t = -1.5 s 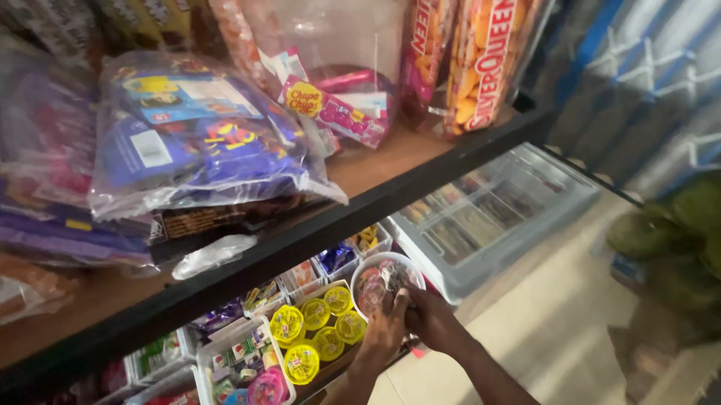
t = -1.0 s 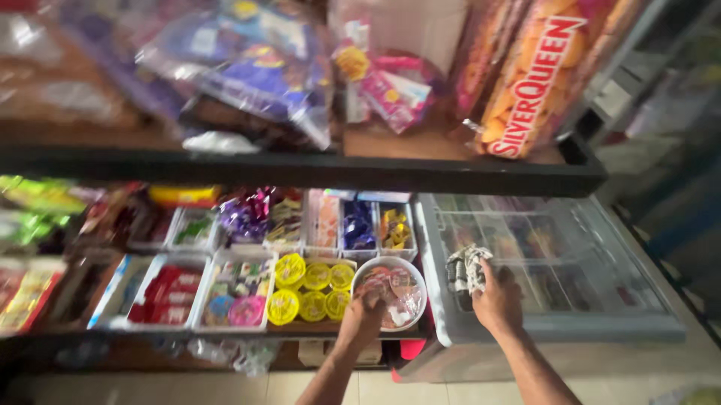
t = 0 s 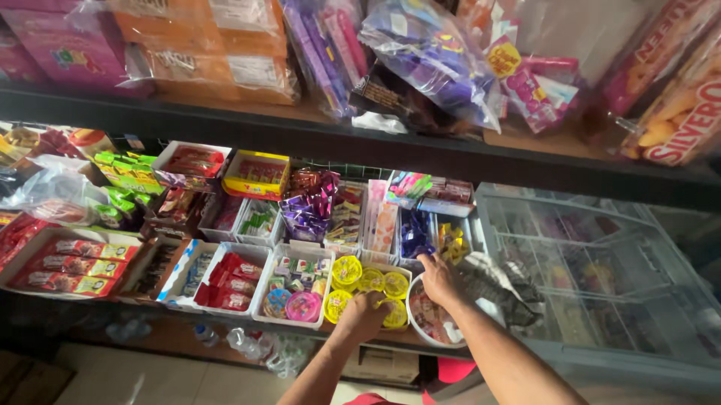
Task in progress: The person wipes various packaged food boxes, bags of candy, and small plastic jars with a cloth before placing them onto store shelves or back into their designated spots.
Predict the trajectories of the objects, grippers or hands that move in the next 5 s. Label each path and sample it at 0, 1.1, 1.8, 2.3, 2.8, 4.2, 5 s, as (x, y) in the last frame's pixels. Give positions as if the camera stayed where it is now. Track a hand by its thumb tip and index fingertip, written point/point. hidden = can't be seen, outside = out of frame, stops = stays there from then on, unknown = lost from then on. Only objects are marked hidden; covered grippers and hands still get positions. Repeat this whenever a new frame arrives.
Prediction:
bunch of blue candy packets: (416, 233) (404, 235) (404, 234) (404, 236) (405, 232) (402, 235) (396, 228)
left hand: (390, 308)/(388, 302) (397, 233)/(396, 232) (403, 240)/(404, 226) (405, 253)/(402, 234) (401, 248)/(401, 239) (406, 251)/(400, 214) (399, 242)/(396, 232)
right hand: (427, 273)/(421, 259) (418, 244)/(414, 234) (406, 254)/(406, 245) (412, 237)/(406, 232) (421, 230)/(414, 225) (403, 236)/(397, 230) (404, 241)/(400, 235)

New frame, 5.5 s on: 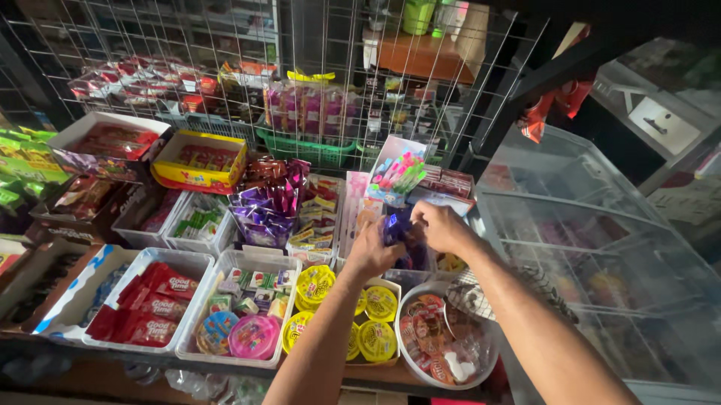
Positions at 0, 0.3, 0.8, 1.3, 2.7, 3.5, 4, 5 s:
bunch of blue candy packets: (395, 231) (393, 228) (396, 231) (399, 232) (412, 244) (402, 244) (402, 235) (409, 233)
left hand: (402, 247)/(395, 225) (407, 242)/(395, 225) (405, 246)/(397, 235) (408, 254)/(401, 243) (420, 265)/(419, 237) (412, 265)/(407, 243) (408, 257)/(402, 226) (419, 264)/(400, 213)
right hand: (420, 224)/(417, 218) (406, 223)/(404, 222) (411, 252)/(406, 225) (410, 249)/(408, 245) (414, 226)/(412, 226) (386, 216)/(388, 229) (411, 227)/(400, 219) (414, 232)/(416, 228)

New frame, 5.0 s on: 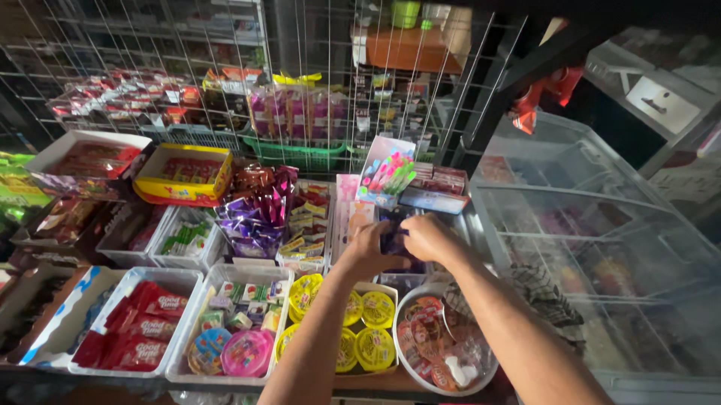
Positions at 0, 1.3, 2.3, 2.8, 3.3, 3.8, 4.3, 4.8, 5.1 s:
left hand: (406, 270)/(383, 219) (412, 271)/(386, 231) (409, 270)/(385, 228) (406, 245)/(380, 215) (411, 241)/(380, 219) (419, 261)/(383, 212) (417, 255)/(389, 216) (406, 249)/(389, 223) (406, 248)/(384, 221)
right hand: (399, 237)/(401, 233) (386, 222)/(386, 220) (377, 219)/(376, 218) (402, 234)/(391, 226) (408, 227)/(396, 208) (405, 231)/(400, 228) (418, 213)/(408, 213) (408, 231)/(398, 228) (392, 215)/(396, 221)

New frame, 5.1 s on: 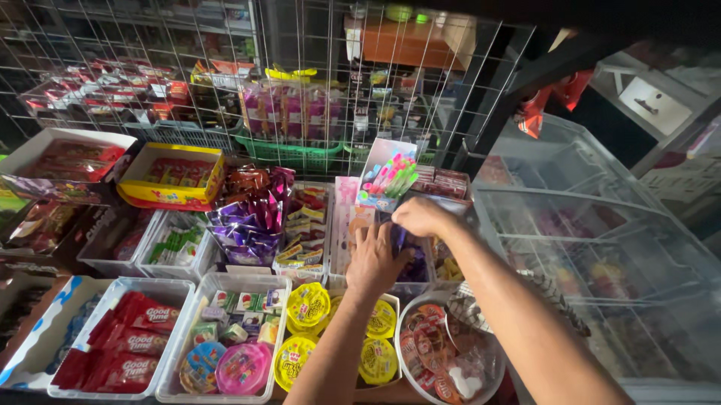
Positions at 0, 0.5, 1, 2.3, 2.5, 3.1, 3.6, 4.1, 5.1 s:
bunch of blue candy packets: (408, 247) (423, 260) (415, 273) (424, 299) (426, 298) (406, 290) stops
box of pink and green candy sticks: (388, 174) (388, 174) (388, 174) (388, 174) (388, 174) (388, 174) (384, 173) (394, 171) (371, 338)
left hand: (413, 254)/(389, 226) (403, 239)/(402, 228) (404, 276)/(392, 224) (391, 252)/(395, 234) (390, 265)/(390, 235) (378, 239)/(375, 220) (361, 201)/(360, 184) (375, 213)/(371, 189) (343, 375)/(344, 327)
right hand: (396, 217)/(400, 224) (412, 239)/(407, 230) (423, 255)/(406, 224) (425, 244)/(404, 231) (426, 248)/(412, 241) (415, 219)/(416, 214) (391, 198)/(394, 188) (401, 201)/(405, 186) (403, 354)/(412, 328)

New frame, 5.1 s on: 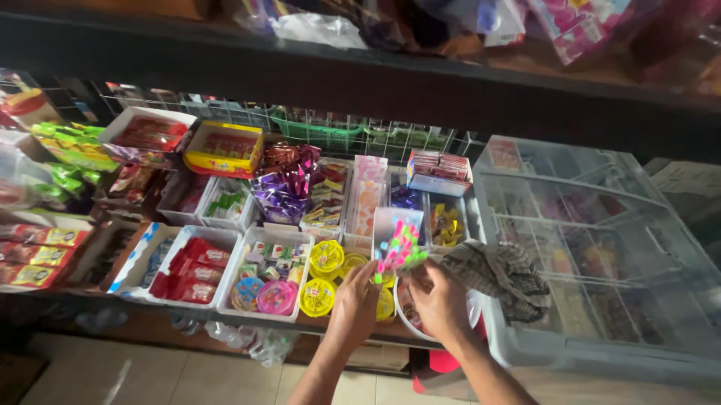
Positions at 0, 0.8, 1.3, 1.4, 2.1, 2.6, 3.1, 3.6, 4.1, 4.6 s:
box of pink and green candy sticks: (398, 244) (445, 297) (440, 304) (440, 310) (450, 299) (451, 298) (451, 297) (457, 294) (448, 294) (447, 288)
left hand: (373, 287)/(374, 262) (415, 328)/(419, 312) (412, 329)/(412, 321) (410, 328)/(407, 317) (435, 310)/(433, 272) (449, 345)/(434, 275) (446, 320)/(438, 281) (443, 335)/(433, 270) (437, 338)/(428, 274) (431, 327)/(424, 279)
right hand: (407, 279)/(413, 266) (455, 337)/(461, 317) (453, 335)/(463, 328) (451, 340)/(459, 322) (455, 326)/(474, 289) (462, 319)/(471, 302) (459, 325)/(461, 298) (462, 316)/(470, 289) (459, 312)/(471, 309) (466, 324)/(475, 304)

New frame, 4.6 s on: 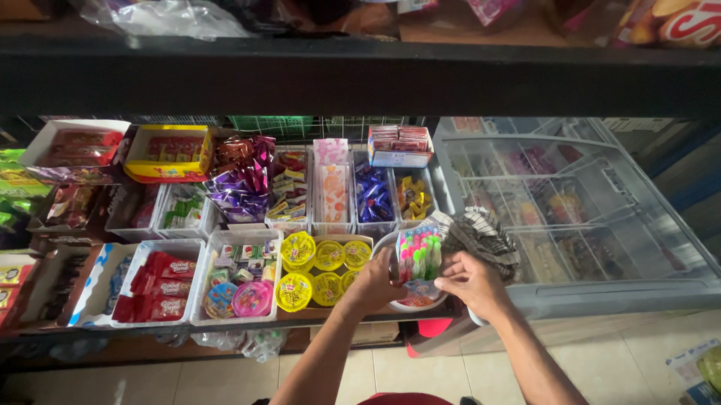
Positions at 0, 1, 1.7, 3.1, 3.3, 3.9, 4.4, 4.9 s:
box of pink and green candy sticks: (418, 255) (371, 228) (331, 178) (321, 198) (324, 199) stops
left hand: (407, 291)/(396, 247) (356, 265)/(345, 215) (326, 207)/(316, 171) (314, 221)/(303, 204) (311, 217)/(304, 202) (311, 231)/(301, 203) (315, 243)/(306, 214) (318, 262)/(301, 230)
right hand: (439, 283)/(445, 263) (383, 265)/(393, 221) (343, 208)/(349, 176) (346, 221)/(342, 216) (347, 221)/(345, 217) (347, 220)/(348, 214) (343, 228)/(343, 218) (338, 249)/(346, 223)

